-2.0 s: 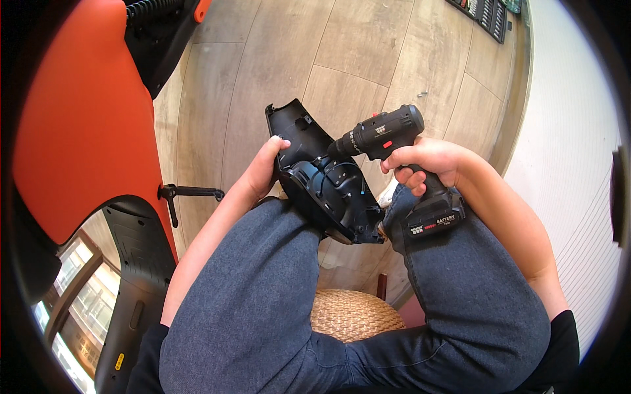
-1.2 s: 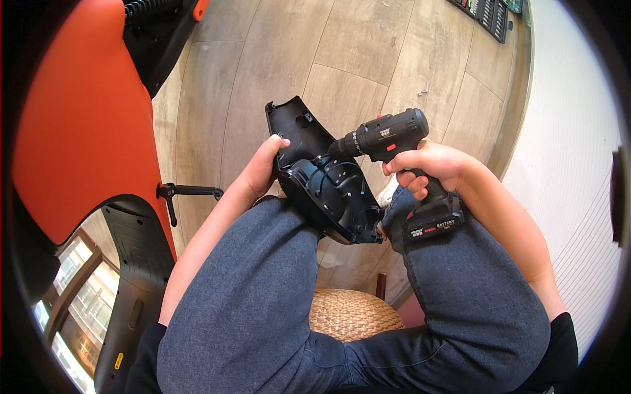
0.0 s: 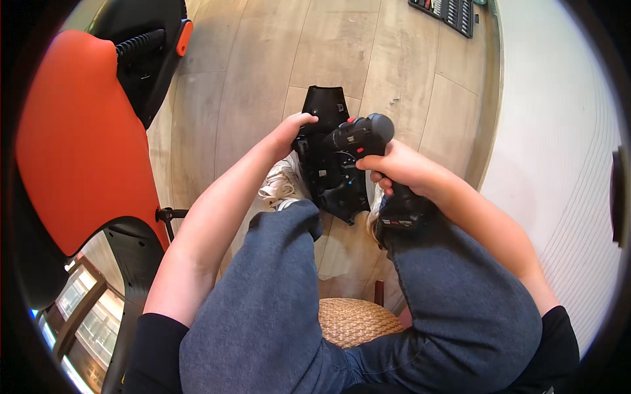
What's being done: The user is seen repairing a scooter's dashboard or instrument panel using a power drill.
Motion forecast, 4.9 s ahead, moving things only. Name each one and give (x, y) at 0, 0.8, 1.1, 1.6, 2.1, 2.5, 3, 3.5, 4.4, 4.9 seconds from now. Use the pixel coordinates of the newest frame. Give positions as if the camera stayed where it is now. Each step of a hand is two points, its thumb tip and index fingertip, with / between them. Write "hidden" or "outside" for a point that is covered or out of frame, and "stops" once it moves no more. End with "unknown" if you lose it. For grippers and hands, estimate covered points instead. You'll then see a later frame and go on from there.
black plastic scooter dashboard housing: (325, 159) (326, 157) (328, 156) (331, 156) (329, 161) (329, 159) (329, 157) (344, 153) (338, 171) (349, 181)
black cordless power drill: (371, 146) (375, 141) (371, 141) (375, 135) (378, 133) (378, 133) (378, 132) (450, 90) (454, 91) (470, 109)
left hand: (316, 118)/(323, 121) (317, 169)/(290, 135) (323, 175)/(289, 133) (316, 175)/(311, 150) (309, 170)/(310, 152) (310, 168)/(308, 152) (314, 165)/(303, 146) (334, 173)/(318, 137) (307, 175)/(309, 158) (315, 188)/(326, 171)
right hand: (360, 165)/(364, 165) (364, 161)/(366, 155) (364, 159)/(369, 161) (366, 155)/(370, 156) (370, 154)/(370, 151) (368, 154)/(372, 155) (370, 154)/(373, 153) (434, 111)/(422, 106) (435, 108)/(430, 101) (449, 107)/(460, 91)

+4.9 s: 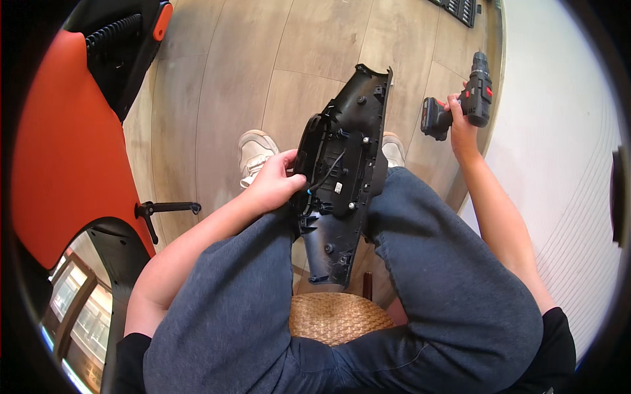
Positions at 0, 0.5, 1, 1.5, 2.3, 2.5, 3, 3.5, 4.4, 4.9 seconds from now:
black plastic scooter dashboard housing: (340, 172) (339, 174) (342, 157) (332, 152) (323, 148) (319, 149) stops
black cordless power drill: (472, 101) (470, 104) (466, 110) (465, 117) (383, 132) (364, 149) (353, 155) (351, 156) (354, 157) (392, 137)
left hand: (303, 180)/(315, 162) (304, 181)/(316, 167) (297, 165)/(301, 143) (292, 155)/(291, 132) (292, 150)/(280, 129) (291, 154)/(281, 131) (288, 156)/(281, 128) (289, 157)/(281, 130) (288, 158)/(279, 130) (296, 159)/(279, 133)
right hand: (449, 98)/(461, 82) (447, 100)/(459, 83) (443, 106)/(453, 89) (439, 114)/(450, 98) (386, 153)/(377, 129) (381, 164)/(371, 140) (375, 170)/(368, 146) (376, 171)/(363, 143) (384, 168)/(370, 144) (397, 162)/(390, 146)

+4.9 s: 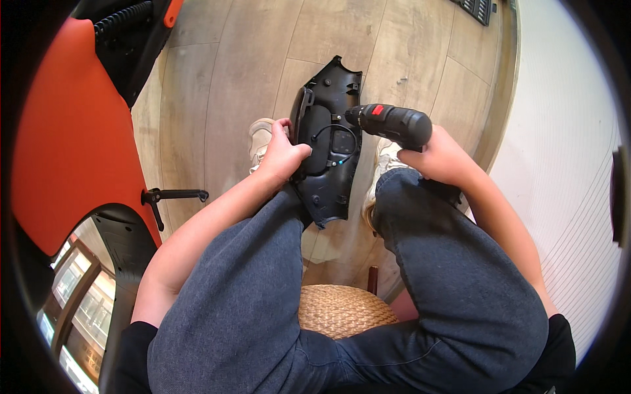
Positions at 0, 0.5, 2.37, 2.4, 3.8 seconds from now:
black plastic scooter dashboard housing: (326, 141) (347, 153) (341, 139) stops
black cordless power drill: (402, 131) (427, 122) (412, 129) (411, 128) (411, 122)
left hand: (305, 149)/(290, 123) (331, 163)/(315, 123) (337, 160)/(308, 103) stops
right hand: (406, 156)/(399, 140) (422, 148)/(415, 137) (404, 149)/(395, 147) (405, 148)/(395, 147) (403, 139)/(389, 138)

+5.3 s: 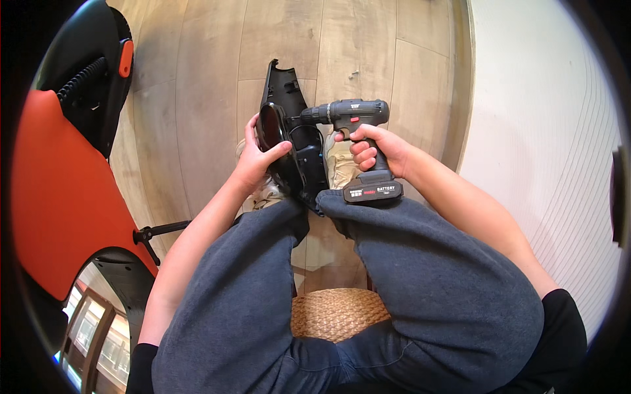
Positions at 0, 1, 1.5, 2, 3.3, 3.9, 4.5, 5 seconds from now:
right hand: (353, 136)/(340, 138) (352, 130)/(344, 133) (351, 132)/(347, 133) stops

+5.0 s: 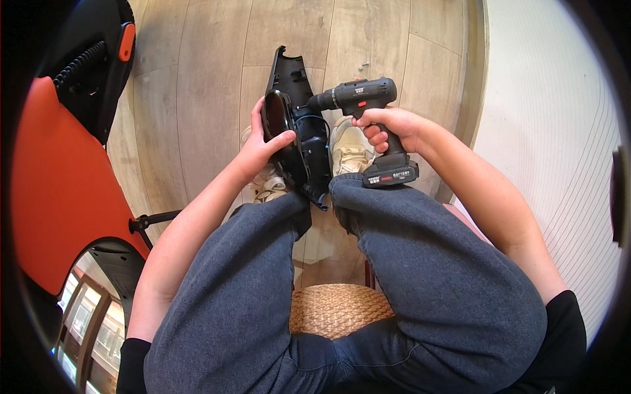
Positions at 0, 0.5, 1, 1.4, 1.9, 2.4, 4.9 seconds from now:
black plastic scooter dashboard housing: (298, 130) (298, 131) (302, 130) (278, 117) stops
black cordless power drill: (367, 101) (367, 101) (366, 98) (367, 105) (349, 113) (354, 116) (356, 110)
left hand: (293, 134)/(266, 97) (293, 134)/(265, 97) (315, 149)/(299, 140) (267, 114)/(259, 116) stops
right hand: (360, 123)/(359, 123) (360, 123)/(358, 124) (360, 119)/(352, 121) (362, 132)/(360, 133) (345, 139)/(340, 141) (350, 138)/(345, 142) (353, 131)/(350, 133)

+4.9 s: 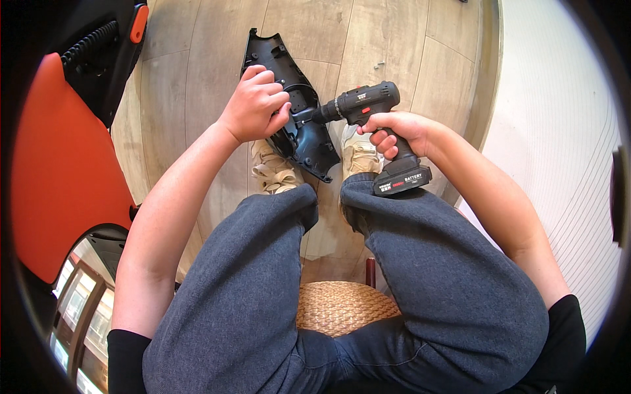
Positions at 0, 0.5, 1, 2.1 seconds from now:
black cordless power drill: (371, 107) (371, 108) (371, 108) (475, 71)
right hand: (367, 128)/(363, 130) (367, 129)/(363, 131) (367, 128)/(363, 130) (449, 61)/(457, 53)

